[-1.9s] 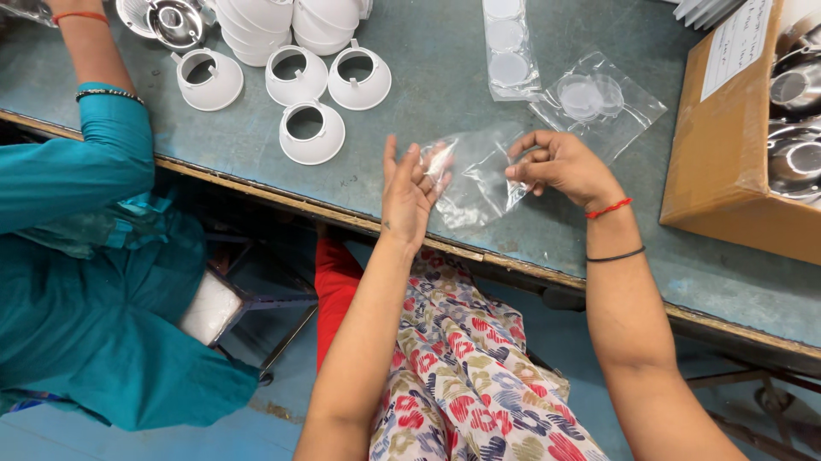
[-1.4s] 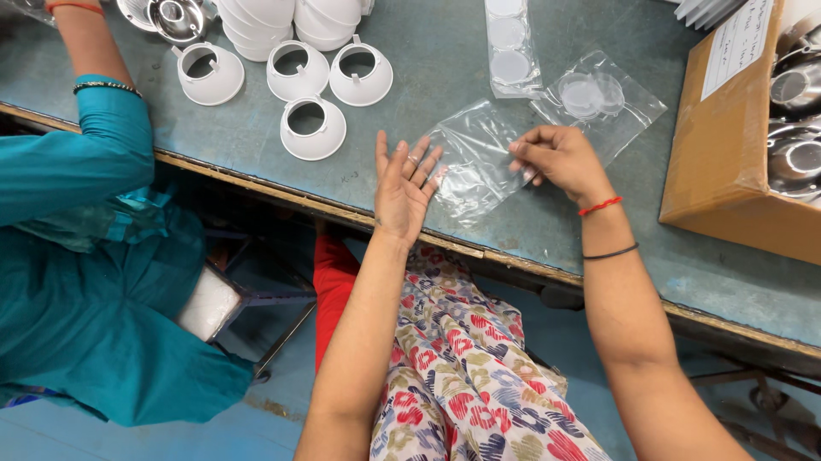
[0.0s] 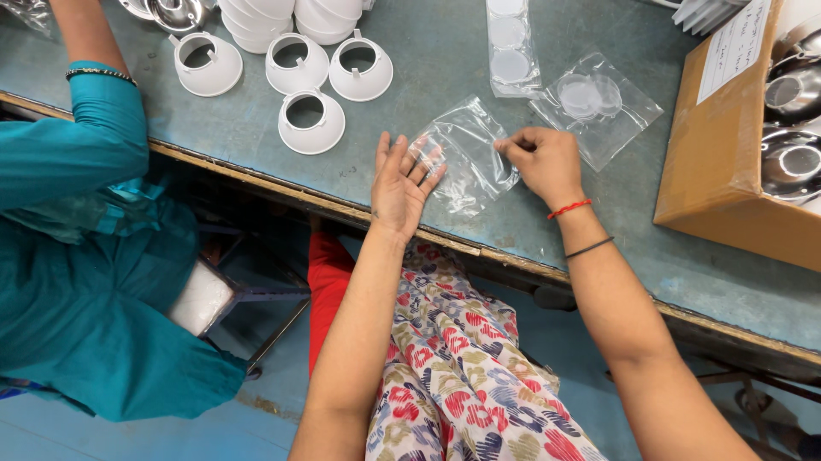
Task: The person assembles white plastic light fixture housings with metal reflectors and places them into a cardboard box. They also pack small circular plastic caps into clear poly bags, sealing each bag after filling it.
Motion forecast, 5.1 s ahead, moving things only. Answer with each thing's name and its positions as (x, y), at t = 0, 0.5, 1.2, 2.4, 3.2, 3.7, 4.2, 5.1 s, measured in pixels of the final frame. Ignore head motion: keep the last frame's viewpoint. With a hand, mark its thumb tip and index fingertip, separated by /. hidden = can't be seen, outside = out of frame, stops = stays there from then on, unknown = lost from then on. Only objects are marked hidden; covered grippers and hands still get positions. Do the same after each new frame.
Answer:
empty clear poly bag: (464, 156) (456, 155) (452, 168) (510, 220) (615, 233) stops
clear plastic sleeve of round caps: (511, 38) (511, 38) (511, 38) (511, 38) (511, 38) (511, 38) (507, 20) (470, 108)
clear plastic sleeve of round caps: hidden hidden hidden hidden hidden hidden (508, 21) (473, 110)
left hand: (399, 142)/(388, 133) (397, 140)/(389, 132) (447, 202)/(416, 154) (522, 291)/(530, 254) (645, 283)/(647, 219) (481, 197)/(472, 180) (405, 187)/(396, 179) (465, 197)/(454, 192)
right hand: (496, 142)/(506, 144) (476, 141)/(476, 121) (428, 189)/(430, 150) (582, 275)/(602, 251) (808, 156)/outside (678, 164)/(693, 176) (501, 98)/(498, 89) (490, 187)/(496, 182)

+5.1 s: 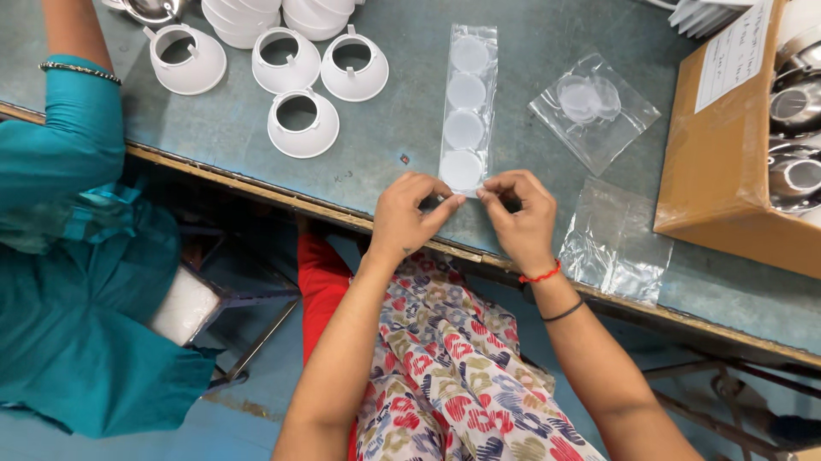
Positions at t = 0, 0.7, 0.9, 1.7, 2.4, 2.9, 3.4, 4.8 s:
clear plastic sleeve of round caps: (467, 110) (469, 111) (469, 112) (468, 112) (468, 115) (470, 117) (469, 121) (477, 130)
left hand: (459, 199)/(448, 193) (464, 210)/(461, 196) (461, 203)/(458, 197) (472, 205)/(455, 192) (473, 209)/(456, 194) (470, 211)/(460, 199) (447, 176)/(447, 175) (446, 205)/(456, 204)
right hand: (484, 189)/(490, 183) (507, 182)/(510, 178) (507, 183)/(510, 177) (505, 183)/(509, 177) (505, 184)/(509, 178) (506, 186)/(509, 179) (504, 186)/(508, 178) (465, 222)/(473, 193)

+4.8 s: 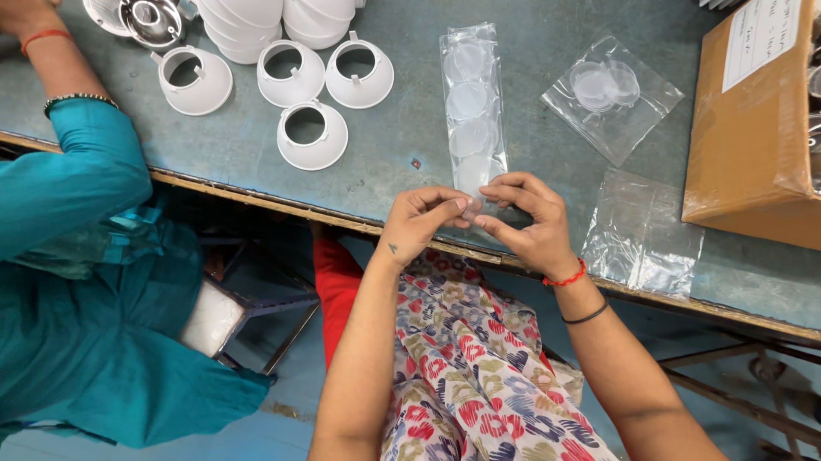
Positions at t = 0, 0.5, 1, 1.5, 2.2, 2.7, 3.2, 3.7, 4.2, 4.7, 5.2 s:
left hand: (459, 203)/(469, 201) (461, 205)/(470, 204) (464, 215)/(466, 204) (458, 213)/(458, 204) (470, 219)/(456, 203) (474, 221)/(459, 209) (473, 220)/(462, 202) (469, 217)/(455, 202) stops
right hand: (479, 220)/(485, 190) (469, 233)/(480, 194) (466, 234)/(484, 216) (471, 230)/(483, 216) (468, 239)/(489, 222) (471, 240)/(491, 224) (476, 234)/(487, 221) (471, 236)/(489, 225) (480, 234)/(489, 228) (477, 232)/(486, 228) (491, 224)/(495, 224)

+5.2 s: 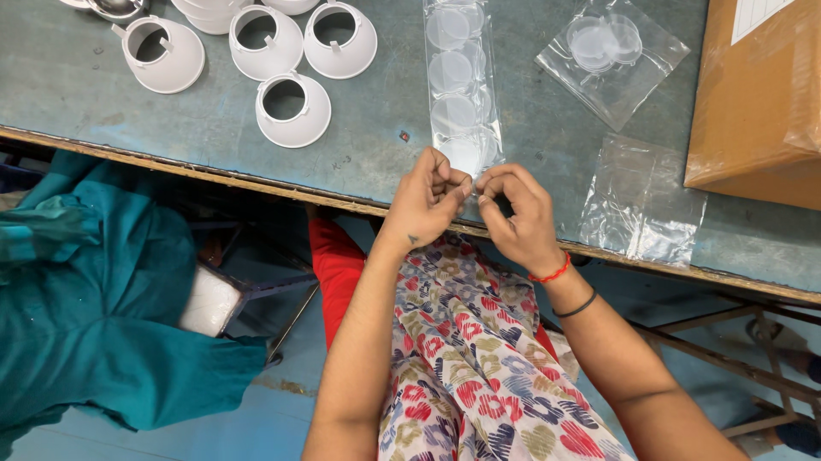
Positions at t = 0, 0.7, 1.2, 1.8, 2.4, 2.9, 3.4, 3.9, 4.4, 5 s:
clear plastic sleeve of round caps: (457, 92) (460, 93) (456, 98) (460, 137) (483, 148) (472, 144) (454, 140) (454, 139) (461, 142) (466, 142)
left hand: (465, 187)/(446, 175) (476, 193)/(466, 171) (450, 135)/(444, 141) (463, 67)/(449, 60) (458, 57)/(443, 45) (453, 30)/(441, 13) (459, 51)/(458, 56) (460, 55)/(469, 51) (470, 55)/(467, 58) (475, 66)/(472, 62)
right hand: (486, 197)/(490, 197) (501, 187)/(503, 189) (532, 102)/(524, 93) (502, 59)/(497, 49) (505, 57)/(501, 46) (478, 71)/(486, 55) (491, 80)/(485, 60) (494, 74)/(496, 56) (488, 66)/(497, 52) (495, 59)/(506, 48)

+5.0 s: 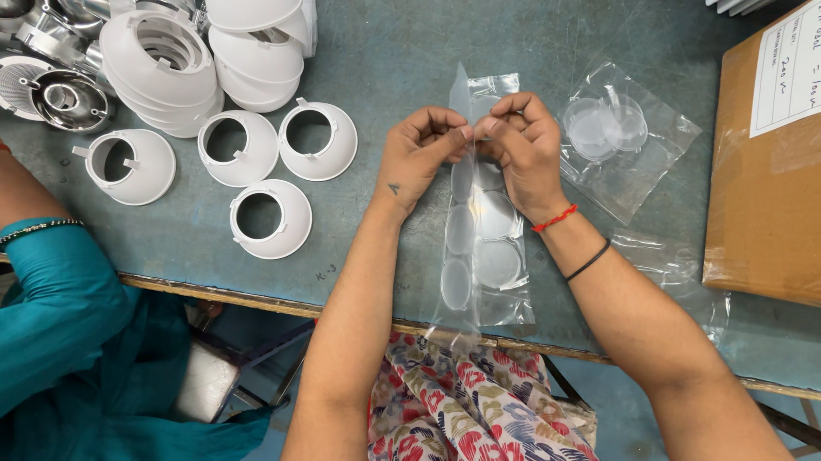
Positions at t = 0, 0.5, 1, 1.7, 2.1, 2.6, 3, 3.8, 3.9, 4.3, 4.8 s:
clear plastic sleeve of round caps: (460, 210) (469, 206) (474, 207) (479, 213) (480, 213) (480, 214) (477, 214) (482, 217) (485, 217) (475, 221) (468, 225)
left hand: (466, 132)/(463, 125) (462, 129)/(461, 125) (466, 135)/(462, 128) (455, 146)/(463, 149) (455, 146)/(463, 150) (454, 144)/(459, 150) (451, 144)/(452, 151) (459, 149)/(455, 156) (454, 143)/(455, 150) (447, 136)/(452, 136) (436, 147)/(442, 148)
right hand: (487, 125)/(498, 111) (486, 123)/(497, 111) (484, 123)/(506, 117) (474, 128)/(497, 122) (474, 127)/(497, 122) (470, 133)/(496, 126) (470, 133)/(491, 124) (466, 140)/(467, 142) (470, 137)/(470, 141) (461, 148)/(461, 151) (450, 155)/(453, 153)

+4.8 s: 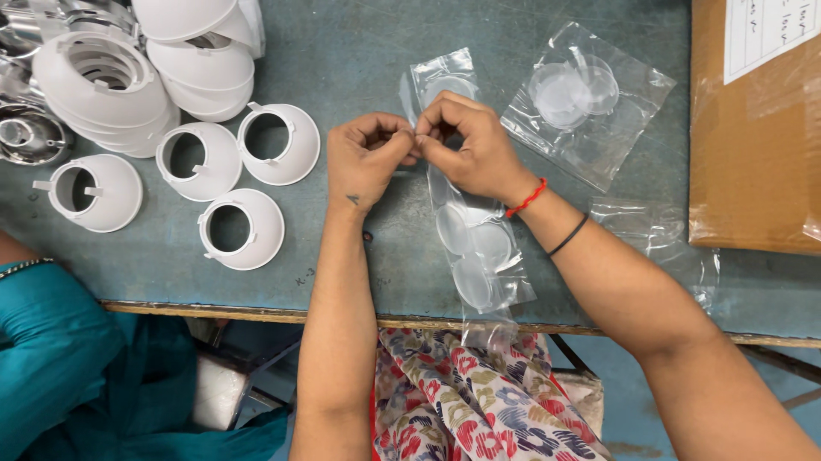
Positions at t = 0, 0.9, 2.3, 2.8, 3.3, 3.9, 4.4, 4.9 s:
clear plastic sleeve of round caps: (449, 207) (448, 210) (471, 154) (471, 139) (460, 140) (439, 78) (429, 84) (389, 64)
left hand: (407, 131)/(413, 132) (413, 127)/(419, 131) (437, 84)/(420, 78) (396, 62)/(403, 77) (437, 82)/(441, 107) (385, 68)/(401, 88) (412, 90)/(407, 110) (360, 98)/(370, 120)
right hand: (421, 139)/(424, 136) (431, 125)/(429, 130) (450, 86)/(457, 83) (486, 47)/(483, 52) (469, 69)/(473, 57) (473, 53)/(479, 52) (448, 97)/(446, 79) (448, 74)/(459, 64)

